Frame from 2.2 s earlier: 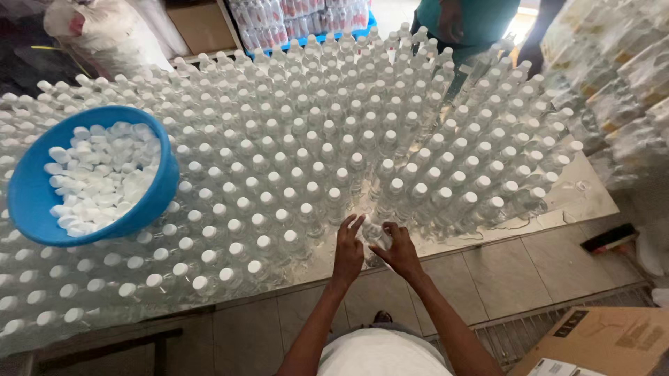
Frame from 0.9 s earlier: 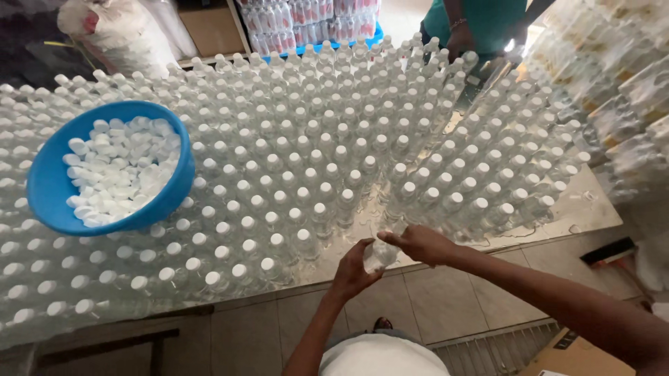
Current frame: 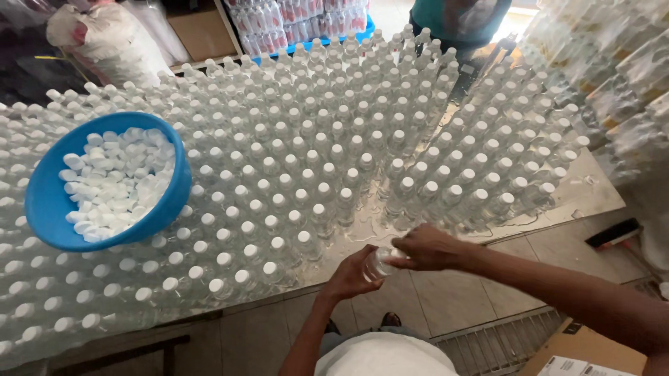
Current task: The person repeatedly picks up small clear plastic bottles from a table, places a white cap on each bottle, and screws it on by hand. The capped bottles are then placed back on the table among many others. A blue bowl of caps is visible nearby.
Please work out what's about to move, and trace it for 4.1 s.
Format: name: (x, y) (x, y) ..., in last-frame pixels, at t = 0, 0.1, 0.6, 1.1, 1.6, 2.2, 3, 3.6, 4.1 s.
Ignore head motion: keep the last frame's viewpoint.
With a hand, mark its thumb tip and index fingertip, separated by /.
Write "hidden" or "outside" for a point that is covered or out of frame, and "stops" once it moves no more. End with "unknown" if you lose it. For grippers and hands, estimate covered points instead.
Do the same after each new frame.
clear plastic bottle with white cap: (378, 263) (380, 262) (378, 265) (374, 277) (372, 269) (361, 254) (306, 277) (295, 268) (295, 268)
left hand: (384, 283)/(380, 250) (385, 281)/(380, 251) (381, 287)/(376, 260) (380, 296)/(382, 269) (380, 292)/(383, 266) (372, 273)/(360, 247) (332, 283)/(307, 275) (316, 283)/(319, 289) (367, 286)/(366, 286)
right hand: (387, 267)/(408, 255) (383, 249)/(414, 261) (385, 241)/(409, 255) (388, 260)/(401, 259) (385, 258)/(395, 250) (367, 246)/(374, 232) (308, 280)/(306, 267) (353, 233)/(349, 226) (386, 172)/(396, 167)

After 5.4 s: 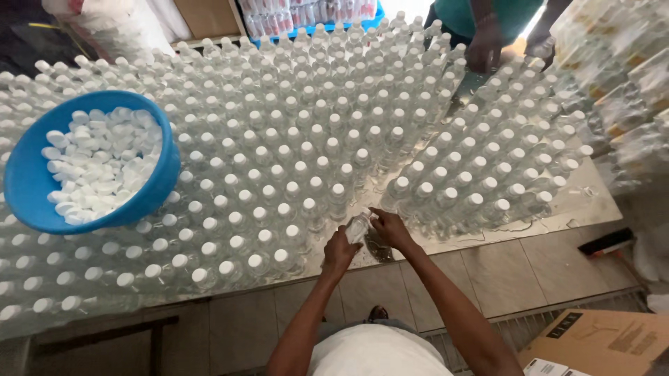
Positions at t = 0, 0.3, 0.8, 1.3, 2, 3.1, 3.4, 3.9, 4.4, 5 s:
clear plastic bottle with white cap: (356, 227) (356, 225) (355, 223) (363, 233) (358, 241) (373, 248) (382, 268) (377, 261) (370, 252) (345, 249)
left hand: (361, 244)/(346, 230) (360, 242)/(345, 232) (370, 243)/(347, 223) (380, 248)/(365, 220) (374, 257)/(361, 227) (381, 262)/(370, 238) (383, 293)/(383, 259) (382, 281)/(379, 251) (377, 264)/(369, 236) (360, 256)/(340, 236)
right hand: (372, 220)/(368, 210) (372, 220)/(366, 208) (369, 215)/(361, 207) (374, 230)/(373, 212) (371, 239)/(384, 225) (379, 226)/(407, 238) (389, 272)/(397, 257) (387, 254)/(398, 245) (384, 228)/(403, 248) (344, 235)/(353, 228)

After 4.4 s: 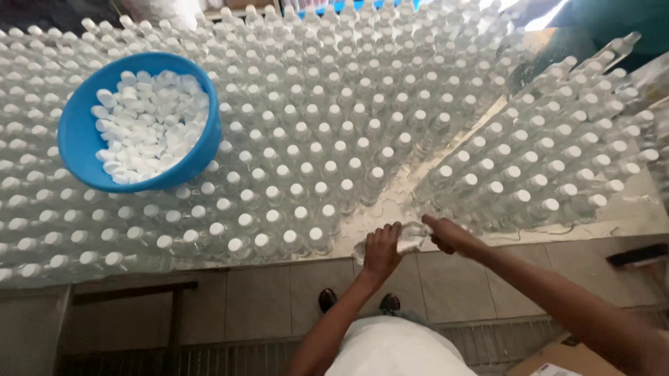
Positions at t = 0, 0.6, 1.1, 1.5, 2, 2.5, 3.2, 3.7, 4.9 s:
clear plastic bottle with white cap: (400, 240) (376, 235) (349, 228) (347, 220) stops
clear plastic bottle with white cap: (436, 184) (436, 184) (436, 184) (436, 184) (418, 204) (390, 211) (393, 212) (406, 210) (405, 230)
left hand: (404, 253)/(399, 224) (389, 243)/(370, 221) (353, 231)/(335, 232) (374, 248)/(373, 236) (434, 223)/(409, 191) (390, 234)/(374, 220) (387, 233)/(374, 221) (416, 229)/(396, 208) (414, 249)/(403, 217)
right hand: (417, 218)/(436, 241) (378, 221)/(386, 215) (341, 221)/(345, 209) (433, 182)/(440, 162) (420, 203)/(419, 191) (409, 200)/(401, 189) (413, 206)/(406, 192) (421, 205)/(419, 196) (426, 225)/(431, 210)

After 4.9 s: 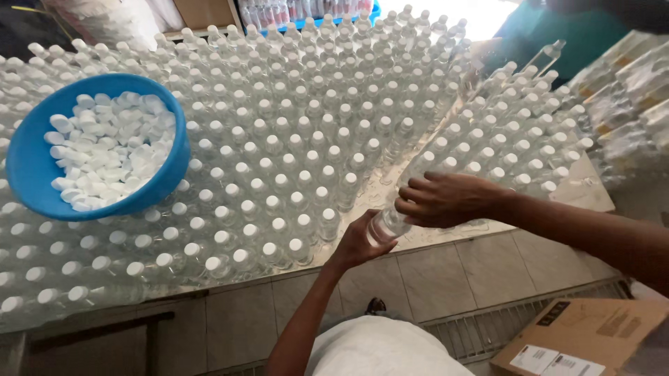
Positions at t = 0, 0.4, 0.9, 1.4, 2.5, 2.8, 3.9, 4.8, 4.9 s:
clear plastic bottle with white cap: (388, 226) (397, 227) (398, 232) (398, 245) (412, 246) (407, 247) (401, 235) (324, 244) (324, 244)
left hand: (398, 244)/(384, 215) (400, 250)/(388, 222) (403, 256)/(391, 228) (399, 267)/(393, 234) (414, 272)/(411, 243) (405, 271)/(405, 246) (395, 252)/(387, 227) (331, 261)/(331, 256) (338, 265)/(340, 260)
right hand: (407, 219)/(410, 205) (401, 203)/(429, 219) (424, 229)/(418, 211) (424, 251)/(427, 238) (430, 243)/(435, 227) (420, 236)/(438, 238) (413, 212)/(427, 231) (349, 236)/(348, 219) (397, 204)/(398, 194)

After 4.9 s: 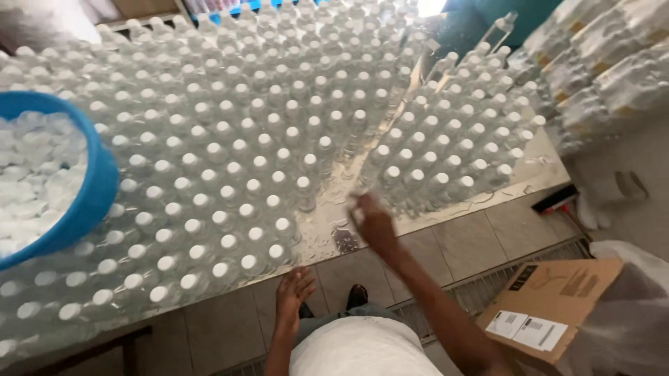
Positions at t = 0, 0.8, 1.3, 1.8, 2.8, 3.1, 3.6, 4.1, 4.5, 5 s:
clear plastic bottle with white cap: (388, 185) (369, 220) (352, 213) (345, 212) (351, 216) (343, 243) (350, 250) (380, 237) (408, 237) (418, 246)
left hand: (299, 274)/(303, 266) (378, 252)/(346, 210) (362, 234)/(341, 215) (349, 233)/(333, 224) (373, 235)/(348, 203) (361, 262)/(345, 222) (368, 268)/(354, 229) (395, 254)/(379, 218) (422, 261)/(412, 223) (426, 272)/(419, 233)
right hand: (351, 207)/(351, 196) (377, 208)/(378, 195) (369, 199)/(360, 191) (365, 201)/(352, 193) (359, 203)/(349, 195) (352, 242)/(349, 231) (354, 235)/(399, 233) (382, 222)/(423, 221) (425, 230)/(438, 214) (430, 239)/(438, 225)

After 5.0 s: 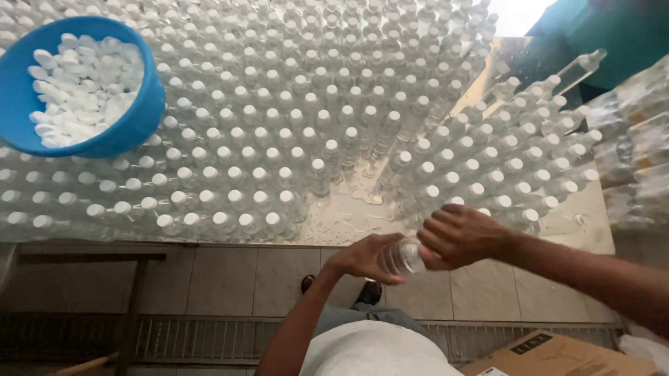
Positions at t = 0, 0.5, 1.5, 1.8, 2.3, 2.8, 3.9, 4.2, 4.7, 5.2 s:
clear plastic bottle with white cap: (405, 257) (376, 254) (376, 229) (364, 223) (318, 209) (316, 198) stops
clear plastic bottle with white cap: (395, 171) (395, 171) (395, 171) (395, 171) (395, 171) (399, 167) (381, 211) (384, 212) (390, 216) (381, 225)
left hand: (404, 286)/(412, 247) (375, 284)/(387, 247) (378, 248)/(375, 221) (372, 242)/(360, 212) (332, 223)/(314, 221) (330, 221)/(329, 217) (391, 233)/(385, 201) (397, 231)/(388, 203) (385, 233)/(385, 204) (389, 248)/(386, 213)
right hand: (418, 255)/(433, 244) (402, 260)/(414, 240) (400, 208)/(423, 228) (375, 211)/(389, 217) (312, 207)/(316, 194) (396, 167)/(402, 156) (398, 213)/(409, 197) (400, 196)/(424, 217) (419, 223)/(425, 226) (394, 215)/(422, 231)

